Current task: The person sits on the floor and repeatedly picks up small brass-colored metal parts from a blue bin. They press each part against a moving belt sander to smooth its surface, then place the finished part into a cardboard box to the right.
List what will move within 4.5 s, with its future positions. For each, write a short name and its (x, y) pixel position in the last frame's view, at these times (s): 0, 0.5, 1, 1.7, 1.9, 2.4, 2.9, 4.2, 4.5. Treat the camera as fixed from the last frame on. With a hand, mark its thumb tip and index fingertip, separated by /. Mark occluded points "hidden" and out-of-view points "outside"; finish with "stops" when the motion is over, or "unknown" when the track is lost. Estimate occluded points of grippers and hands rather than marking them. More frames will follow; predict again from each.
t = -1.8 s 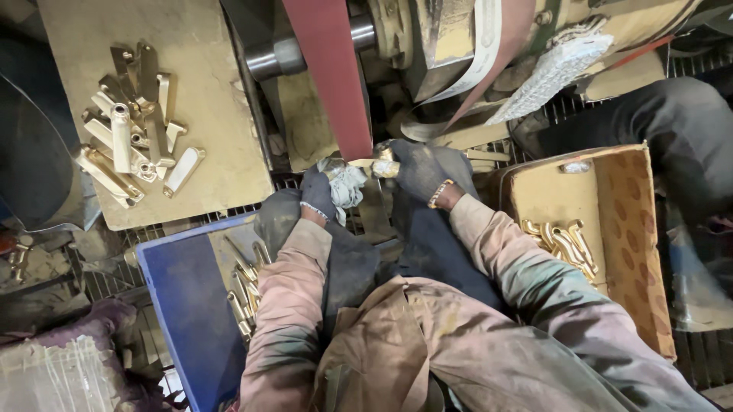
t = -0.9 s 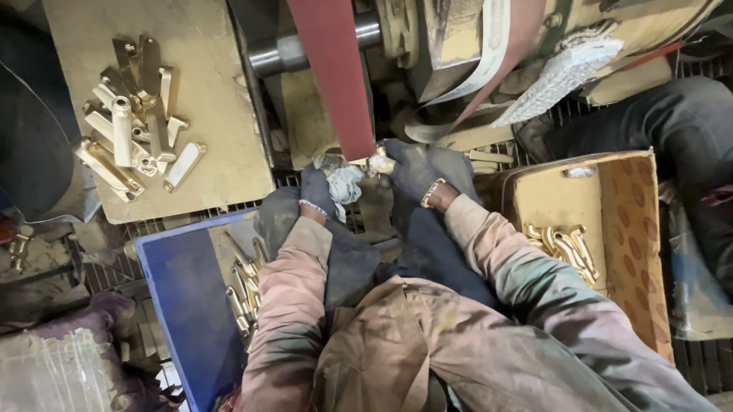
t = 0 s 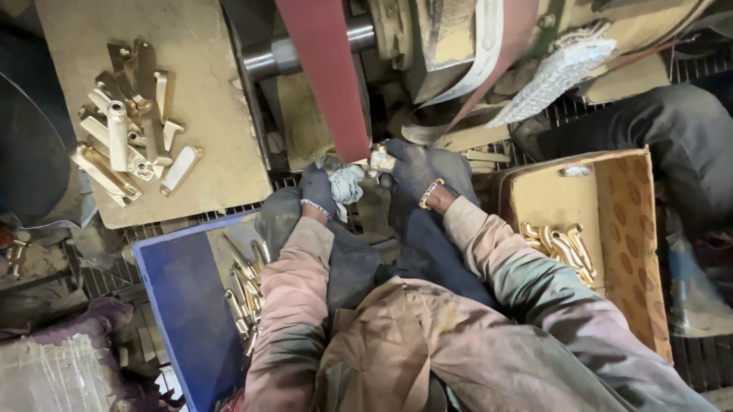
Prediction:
brass lever handle: (360, 164) (375, 160) (363, 156) (404, 242) (403, 243) (402, 245) (404, 243) (372, 188) (367, 180)
light blue-grey rag: (346, 184) (361, 184) (348, 180) (372, 253) (370, 255) (368, 257) (370, 255) (349, 198) (349, 190)
left hand: (334, 172)/(337, 166) (344, 165)/(349, 159) (333, 163)/(339, 152) (374, 229)/(386, 213) (370, 235)/(381, 220) (366, 240)/(374, 227) (363, 235)/(370, 225) (351, 181)/(354, 169) (354, 173)/(352, 163)
right hand: (376, 158)/(374, 161) (394, 161)/(391, 164) (382, 157)/(379, 159) (431, 283)/(431, 241) (431, 283)/(429, 241) (430, 283)/(427, 239) (429, 281)/(427, 236) (379, 218)/(388, 198) (369, 209)/(378, 193)

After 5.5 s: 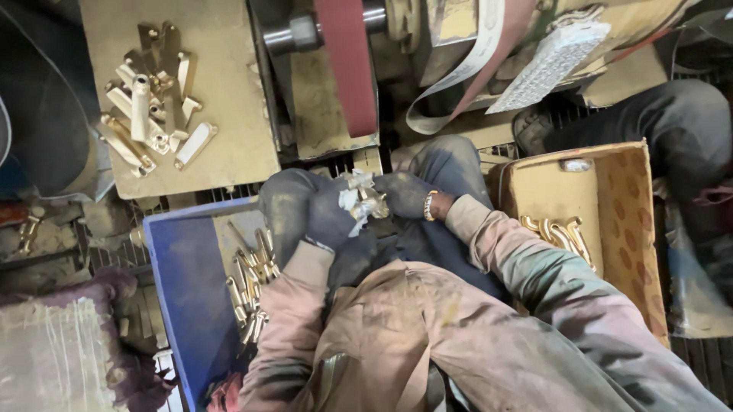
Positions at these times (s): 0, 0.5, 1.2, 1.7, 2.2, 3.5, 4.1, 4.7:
brass lever handle: (370, 198) (246, 226) hidden hidden hidden hidden hidden hidden
brass lever handle: (195, 144) (195, 144) (195, 144) (195, 144) (195, 144) (265, 227) (393, 225) (377, 224)
light blue-grey rag: (356, 208) (237, 255) (292, 280) (289, 277) (211, 216) (261, 276) (341, 271) (354, 260)
left hand: (370, 201)/(367, 175) (240, 239)/(230, 230) (306, 272)/(295, 267) (293, 263)/(286, 259) (202, 202)/(189, 199) (236, 250)/(248, 255) (335, 238)/(331, 216) (341, 236)/(336, 214)
right hand: (380, 201)/(376, 192) (373, 209)/(368, 194) (367, 214)/(371, 201) (369, 214)/(376, 200) (368, 213)/(367, 198) (370, 214)/(364, 191) (420, 215)/(408, 196) (408, 225)/(397, 200)

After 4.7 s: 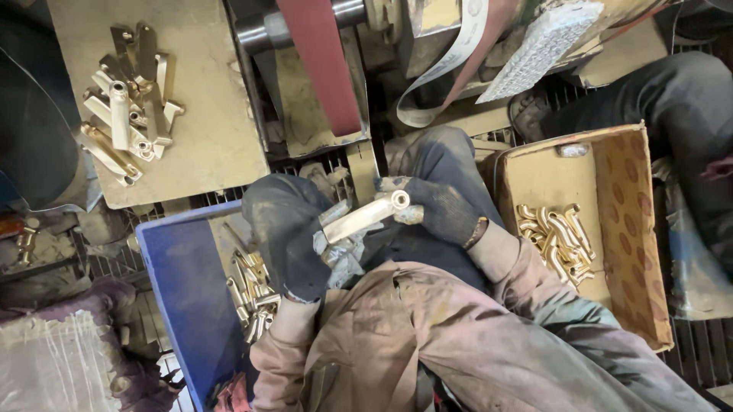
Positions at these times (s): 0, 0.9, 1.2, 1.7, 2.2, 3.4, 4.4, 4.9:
brass lever handle: (364, 216) (336, 141) (332, 140) (337, 137) (370, 217) (374, 138) (351, 135) (343, 140)
light blue-grey rag: (344, 254) (323, 181) (323, 181) (325, 177) (345, 255) (355, 170) (339, 168) (337, 172)
left hand: (329, 231)/(323, 209) (310, 159)/(314, 151) (313, 156)/(315, 153) (312, 155)/(317, 150) (312, 214)/(314, 204) (352, 147)/(357, 145) (325, 150)/(330, 137) (322, 151)/(324, 139)
right hand: (396, 215)/(383, 191) (363, 138)/(357, 133) (361, 136)/(359, 137) (361, 134)/(358, 131) (405, 220)/(396, 188) (391, 158)/(402, 147) (362, 139)/(370, 125) (360, 140)/(371, 135)

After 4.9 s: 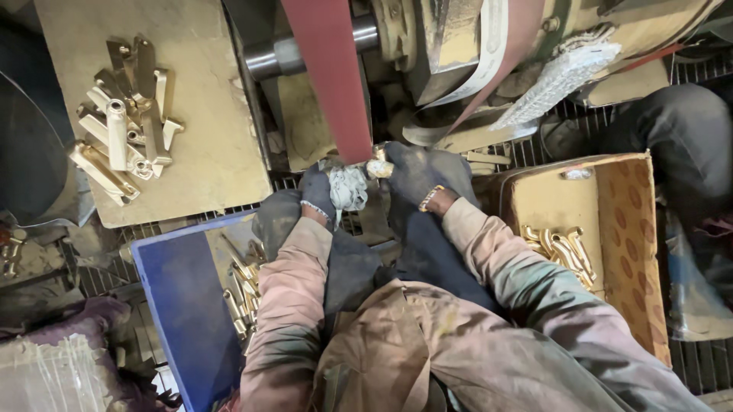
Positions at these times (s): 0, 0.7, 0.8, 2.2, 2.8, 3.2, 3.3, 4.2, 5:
brass lever handle: (357, 164) (367, 163) (360, 164) (393, 196) (408, 248) (405, 249) (404, 248) (389, 227) (366, 187)
light blue-grey rag: (347, 188) (357, 186) (350, 188) (363, 223) (370, 278) (370, 281) (368, 280) (362, 251) (350, 200)
left hand: (332, 167)/(334, 155) (342, 168)/(343, 155) (339, 168)/(339, 155) (358, 196)/(364, 189) (375, 258)/(377, 227) (372, 260)/(373, 227) (371, 259)/(372, 228) (366, 235)/(370, 210) (350, 174)/(354, 178)
right hand: (374, 162)/(385, 158) (383, 161)/(388, 163) (377, 161)/(380, 160) (421, 217)/(426, 198) (437, 270)/(434, 231) (439, 266)/(430, 237) (439, 258)/(428, 235) (397, 256)/(402, 231) (376, 216)/(382, 205)

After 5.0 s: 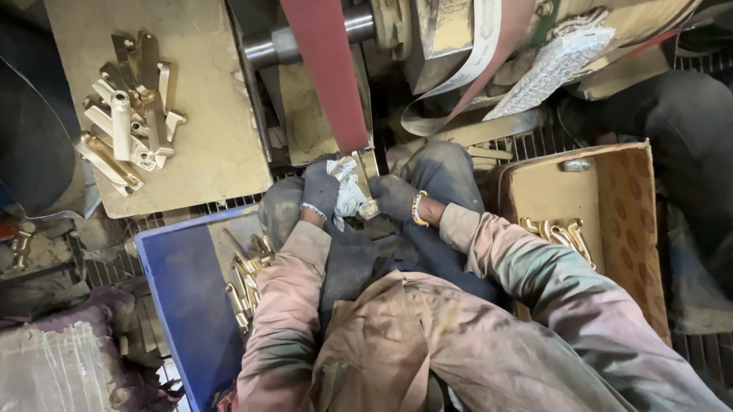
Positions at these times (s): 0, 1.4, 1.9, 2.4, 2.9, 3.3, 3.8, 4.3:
brass lever handle: (363, 179) (211, 266) hidden hidden hidden hidden hidden hidden
brass lever handle: (105, 164) (105, 164) (105, 164) (105, 164) (105, 164) (105, 164) (100, 179) (182, 241)
light blue-grey rag: (347, 191) (216, 288) (288, 291) (283, 285) (225, 249) (144, 211) (156, 215) (201, 276)
left hand: (347, 166)/(351, 170) (204, 273)/(188, 264) (287, 277)/(287, 279) (279, 276)/(276, 276) (197, 245)/(191, 240) (118, 197)/(107, 201) (125, 205)/(122, 210) (176, 272)/(185, 269)
right hand: (373, 208)/(378, 197) (364, 232)/(361, 216) (359, 235)/(361, 218) (362, 234)/(363, 217) (362, 233)/(356, 215) (361, 232)/(356, 214) stops

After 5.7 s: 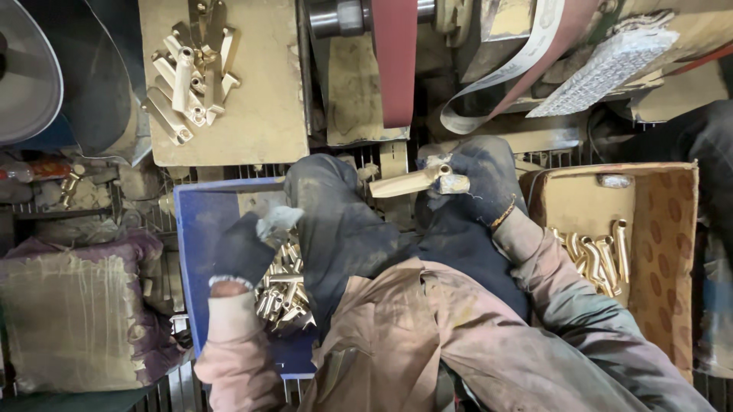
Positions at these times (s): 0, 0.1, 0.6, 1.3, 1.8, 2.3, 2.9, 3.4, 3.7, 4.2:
brass lever handle: (408, 182) (406, 183) (406, 179) (400, 196) (397, 180) (385, 134) (384, 129) (387, 132) (405, 189) (419, 217)
light blue-grey rag: (278, 223) (292, 222) (300, 229) (361, 214) (356, 212) (358, 173) (361, 171) (362, 168) (368, 222) (375, 243)
left hand: (286, 227)/(270, 215) (305, 219)/(286, 209) (310, 225)/(299, 210) (363, 209)/(357, 183) (359, 197)/(361, 172) (357, 148)/(355, 133) (355, 143)/(355, 139) (357, 146)/(360, 135) (369, 209)/(372, 186) (352, 211)/(377, 204)
right hand: (441, 181)/(430, 166) (439, 183)/(431, 165) (436, 185)/(440, 168) (427, 201)/(416, 181) (423, 188)/(414, 160) (413, 136)/(407, 124) (411, 129)/(405, 126) (415, 136)/(410, 126) (433, 194)/(428, 171) (436, 238)/(430, 202)

